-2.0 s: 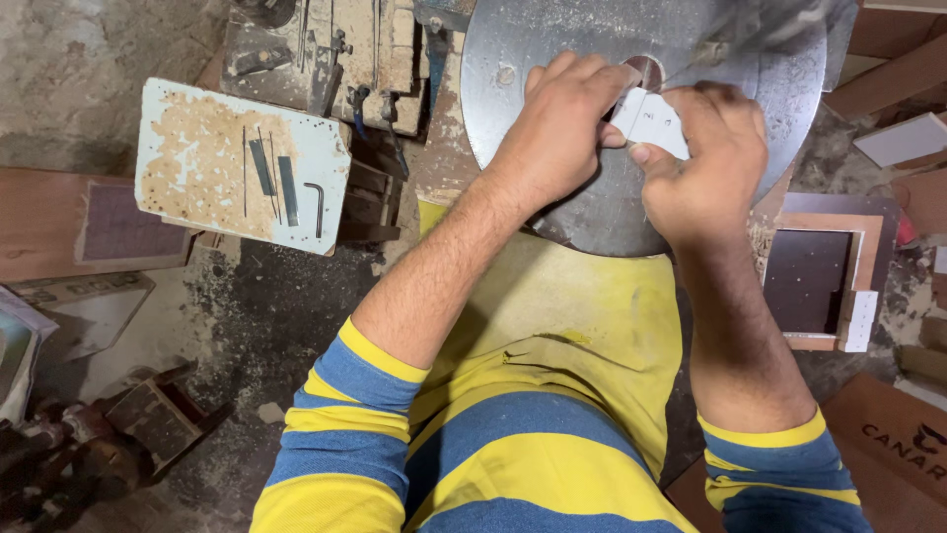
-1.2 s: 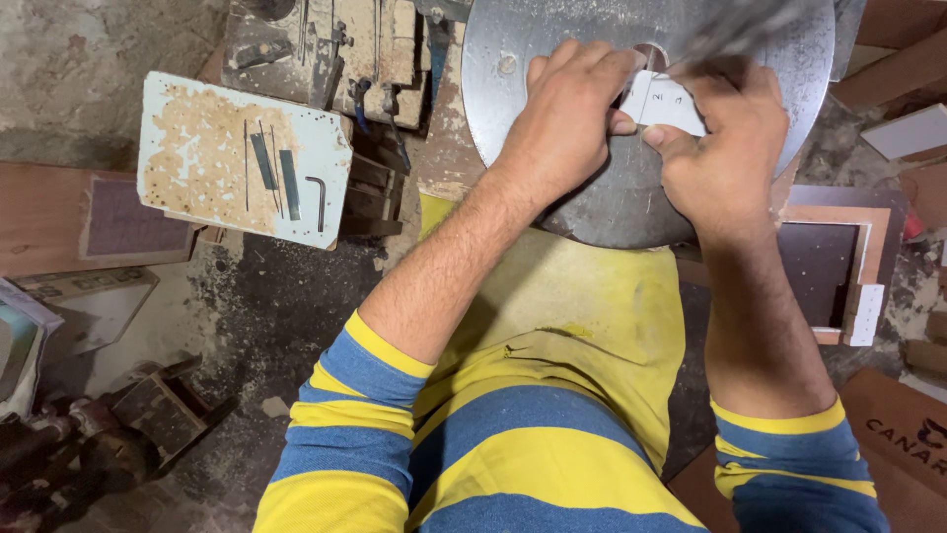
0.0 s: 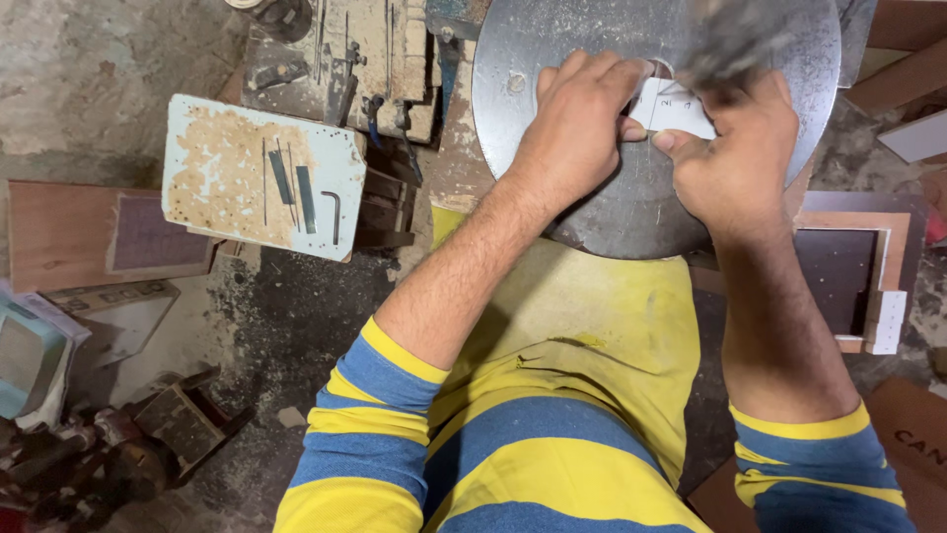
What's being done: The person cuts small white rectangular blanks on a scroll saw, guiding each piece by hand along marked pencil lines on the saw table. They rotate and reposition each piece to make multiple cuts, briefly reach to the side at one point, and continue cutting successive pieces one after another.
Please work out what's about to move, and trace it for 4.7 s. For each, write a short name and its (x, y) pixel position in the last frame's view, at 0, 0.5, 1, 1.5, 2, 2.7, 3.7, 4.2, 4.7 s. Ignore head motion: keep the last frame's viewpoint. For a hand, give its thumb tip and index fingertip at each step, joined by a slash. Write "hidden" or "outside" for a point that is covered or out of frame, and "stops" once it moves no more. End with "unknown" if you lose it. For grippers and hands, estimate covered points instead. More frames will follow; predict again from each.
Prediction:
short white numbered block: (670, 108) (670, 102) (674, 95) (675, 90) (664, 83) (663, 77) (683, 29) (826, 162) (915, 245)
left hand: (635, 122)/(647, 68) (634, 117)/(649, 61) (640, 115)/(649, 55) (640, 109)/(652, 53) (643, 107)/(654, 45) (645, 97)/(658, 34) (674, 43)/outside (521, 58)/outside (427, 93)/(417, 79)
right hand: (667, 140)/(683, 91) (668, 132)/(682, 88) (663, 126)/(692, 79) (664, 117)/(697, 68) (663, 107)/(691, 65) (663, 101)/(692, 61) (678, 83)/(717, 3) unknown

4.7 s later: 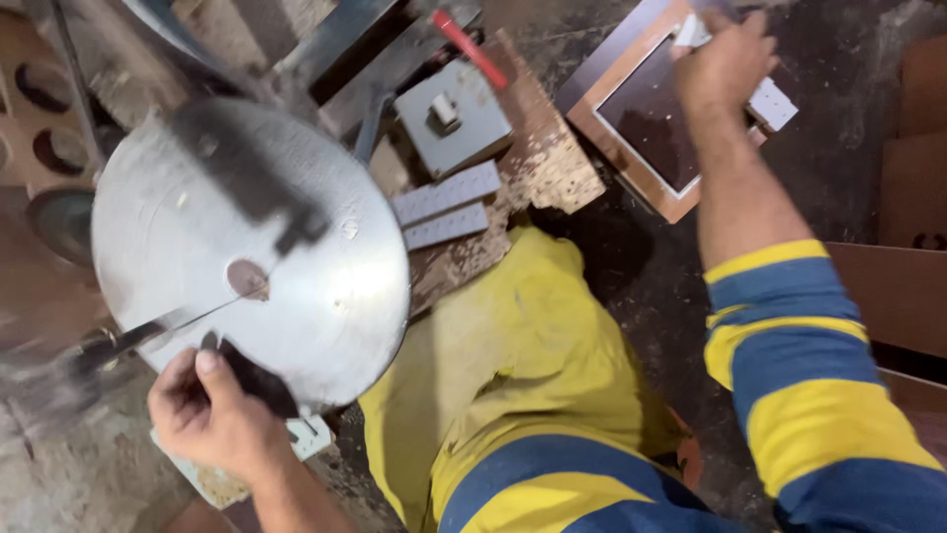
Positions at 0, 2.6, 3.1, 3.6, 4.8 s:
short white numbered block: (691, 31) hidden hidden (705, 72) (705, 72)
long white numbered strip: (447, 194) (447, 194) (447, 194) (447, 194) (574, 290)
left hand: (205, 355)/(189, 355) (194, 402)/(182, 409) (199, 397)/(186, 396) (204, 386)/(197, 392) (281, 380)/(266, 372)

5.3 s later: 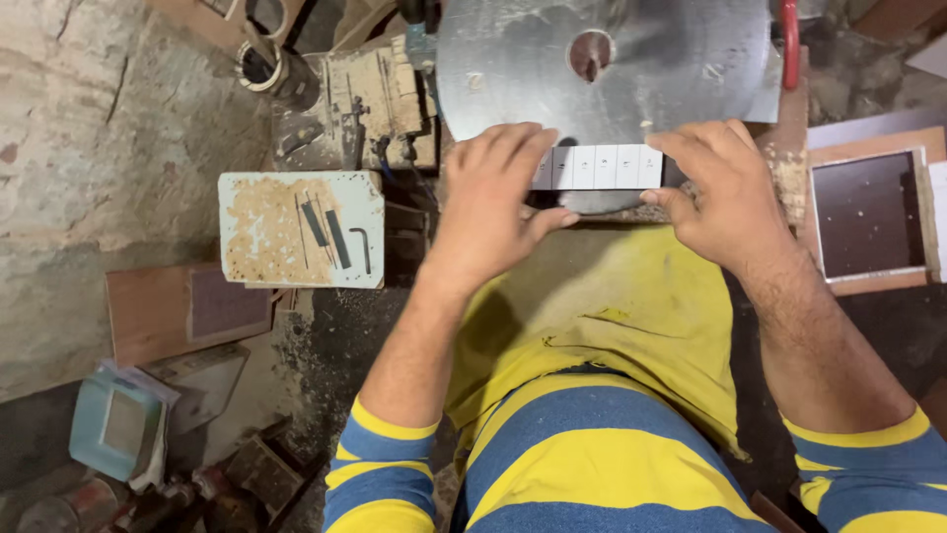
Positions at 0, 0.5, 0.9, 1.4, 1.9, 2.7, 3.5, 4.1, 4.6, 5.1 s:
long white numbered strip: (562, 167) (538, 124) (533, 106) (531, 102) (530, 104) (530, 99) (530, 92) (532, 86) (532, 81) (532, 77)
left hand: (577, 223)/(553, 133) (592, 156)/(576, 90) (586, 133)/(569, 72) (584, 128)/(566, 65) (584, 128)/(568, 65) (583, 123)/(566, 61) (583, 118)/(568, 57) (586, 113)/(570, 53) (587, 106)/(572, 48) (588, 101)/(571, 39)
right hand: (651, 197)/(656, 140) (623, 139)/(629, 81) (617, 118)/(620, 63) (616, 112)/(618, 60) (619, 113)/(619, 59) (627, 114)/(628, 67) (631, 110)/(630, 62) (627, 104)/(630, 54) (628, 100)/(633, 53) (632, 96)/(642, 51)

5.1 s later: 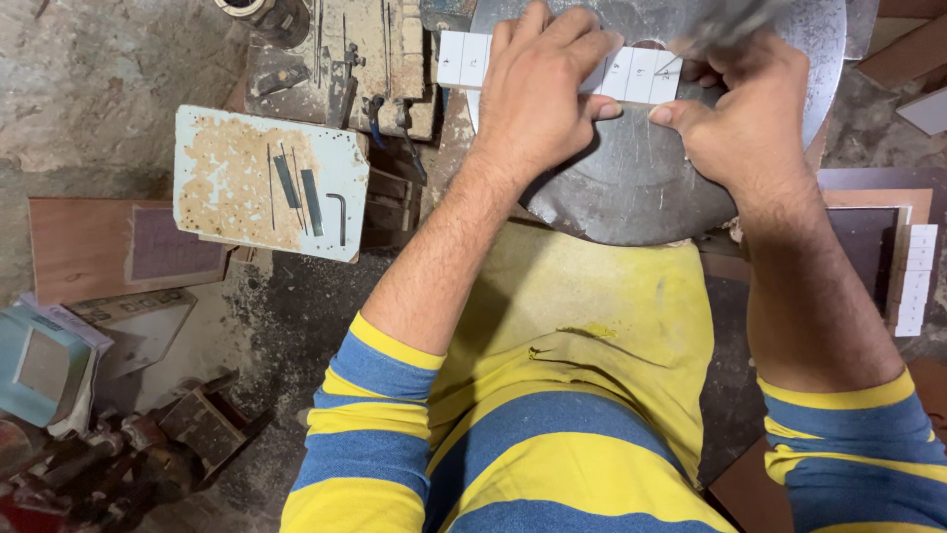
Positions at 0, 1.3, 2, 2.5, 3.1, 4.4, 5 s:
long white numbered strip: (559, 68) (564, 48) (547, 76) (566, 127) (573, 103) (579, 96) (579, 89)
left hand: (617, 110)/(614, 37) (620, 88)/(616, 17) (602, 112)/(594, 45) (607, 160)/(619, 98) (612, 142)/(624, 76) (621, 134)/(626, 67) (623, 128)/(627, 61)
right hand: (662, 112)/(684, 66) (668, 86)/(689, 47) (677, 117)/(703, 71) (649, 167)/(665, 104) (649, 151)/(669, 90) (659, 131)/(670, 76) (663, 128)/(674, 83)

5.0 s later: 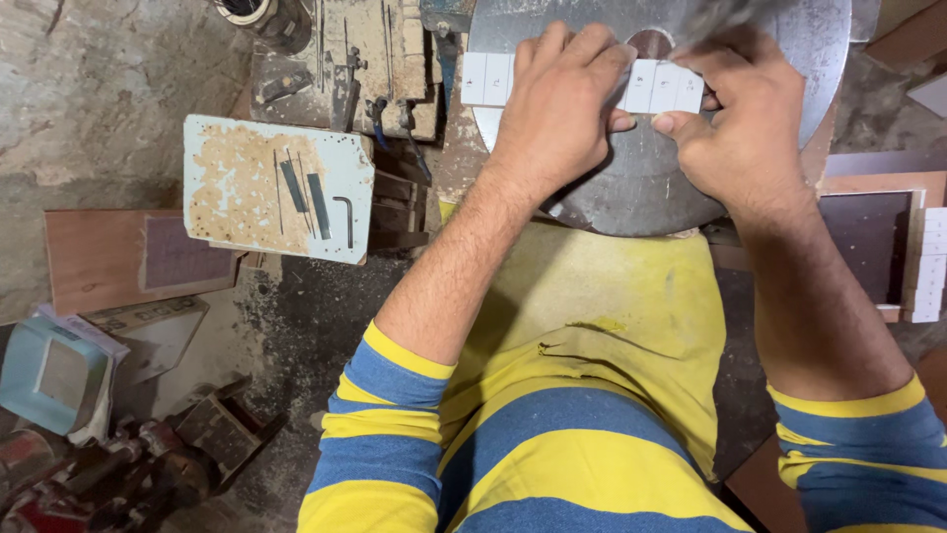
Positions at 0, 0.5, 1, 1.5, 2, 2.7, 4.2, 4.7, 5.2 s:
long white numbered strip: (582, 83) (582, 77) (586, 70) (587, 66) (587, 57) (587, 46) (600, 114) (601, 94) (601, 93)
left hand: (627, 120)/(629, 53) (628, 114)/(632, 49) (632, 107)/(633, 40) (633, 100)/(634, 38) (634, 90)/(636, 30) (634, 79)/(636, 17) (611, 152)/(612, 85) (619, 132)/(617, 64) (620, 130)/(618, 60)
right hand: (667, 118)/(678, 72) (669, 114)/(677, 60) (670, 108)/(683, 52) (671, 100)/(687, 50) (671, 88)/(696, 36) (674, 79)/(697, 30) (654, 152)/(674, 95) (667, 126)/(678, 79) (670, 122)/(680, 77)

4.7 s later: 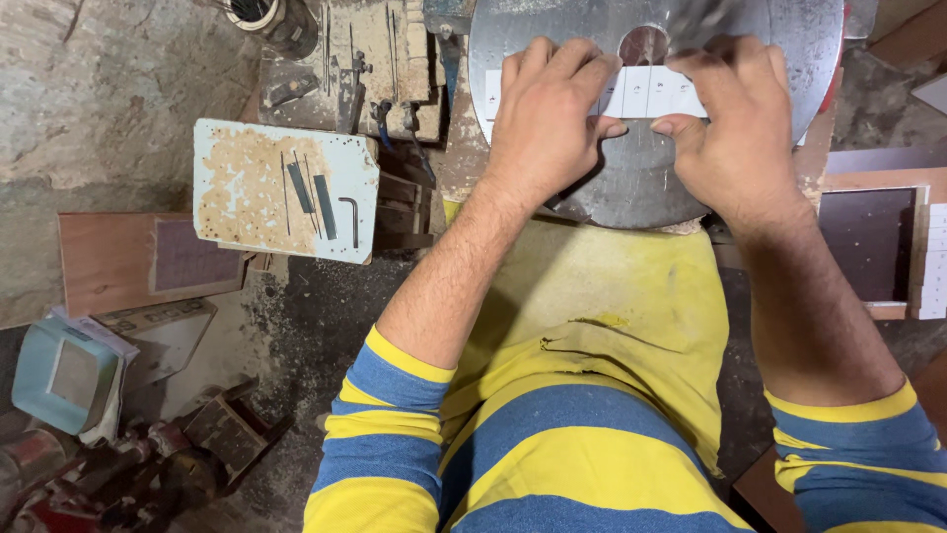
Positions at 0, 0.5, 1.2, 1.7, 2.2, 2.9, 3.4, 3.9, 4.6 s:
long white numbered strip: (601, 92) (600, 91) (602, 92) (602, 95) (600, 93) (601, 85) (605, 81) (606, 76) (606, 68)
left hand: (619, 129)/(615, 62) (620, 126)/(617, 58) (622, 127)/(618, 58) (619, 130)/(618, 62) (622, 126)/(618, 56) (624, 122)/(622, 55) (629, 118)/(623, 51) (628, 114)/(624, 44) (627, 104)/(623, 37)
right hand: (666, 122)/(676, 75) (670, 118)/(678, 73) (670, 118)/(680, 75) (665, 120)/(680, 74) (669, 117)/(676, 75) (675, 117)/(682, 69) (679, 111)/(689, 65) (678, 112)/(690, 68) (672, 98)/(688, 51)

